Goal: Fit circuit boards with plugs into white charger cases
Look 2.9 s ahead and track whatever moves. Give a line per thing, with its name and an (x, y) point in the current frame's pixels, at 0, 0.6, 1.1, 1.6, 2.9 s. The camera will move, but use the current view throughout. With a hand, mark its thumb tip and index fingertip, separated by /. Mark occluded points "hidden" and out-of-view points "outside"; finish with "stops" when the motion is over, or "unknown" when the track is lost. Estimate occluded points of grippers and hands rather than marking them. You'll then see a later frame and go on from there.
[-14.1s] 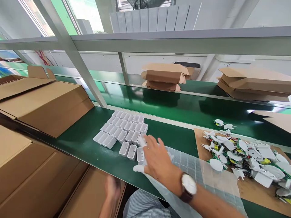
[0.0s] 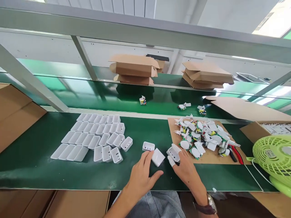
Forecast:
white charger case: (173, 154) (164, 143) (148, 143) (146, 141) (117, 155)
white charger case: (158, 157) (144, 161) (142, 153) (88, 162) (102, 156)
white charger case: (149, 147) (149, 147) (145, 146) (142, 141) (107, 155)
left hand: (158, 167)/(155, 152) (142, 168)/(139, 157) (142, 156)/(140, 147) (80, 178)/(83, 173) (100, 166)/(99, 160)
right hand: (171, 156)/(170, 149) (165, 146)/(162, 142) (155, 153)/(144, 144) (149, 144)/(141, 137) (127, 152)/(116, 155)

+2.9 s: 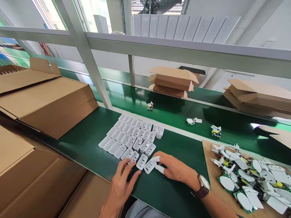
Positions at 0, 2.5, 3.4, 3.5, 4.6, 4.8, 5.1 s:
white charger case: hidden hidden (167, 176) (179, 172) (187, 157) stops
circuit board with white plug: hidden (206, 166) (193, 163) (192, 163) (201, 161) stops
left hand: (136, 170)/(135, 164) (200, 168)/(208, 166) (163, 179)/(165, 181) (174, 176)/(176, 178) (185, 162)/(189, 147) stops
right hand: (160, 166)/(150, 164) outside (201, 169)/(192, 162) (199, 169)/(191, 160) (205, 170)/(207, 156) stops

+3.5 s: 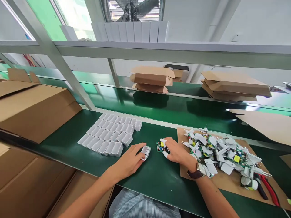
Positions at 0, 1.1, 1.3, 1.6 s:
white charger case: (145, 153) (155, 141) stops
left hand: (140, 156)/(142, 158) (154, 146)/(155, 132) stops
right hand: (167, 150)/(161, 144) (167, 149)/(163, 136) stops

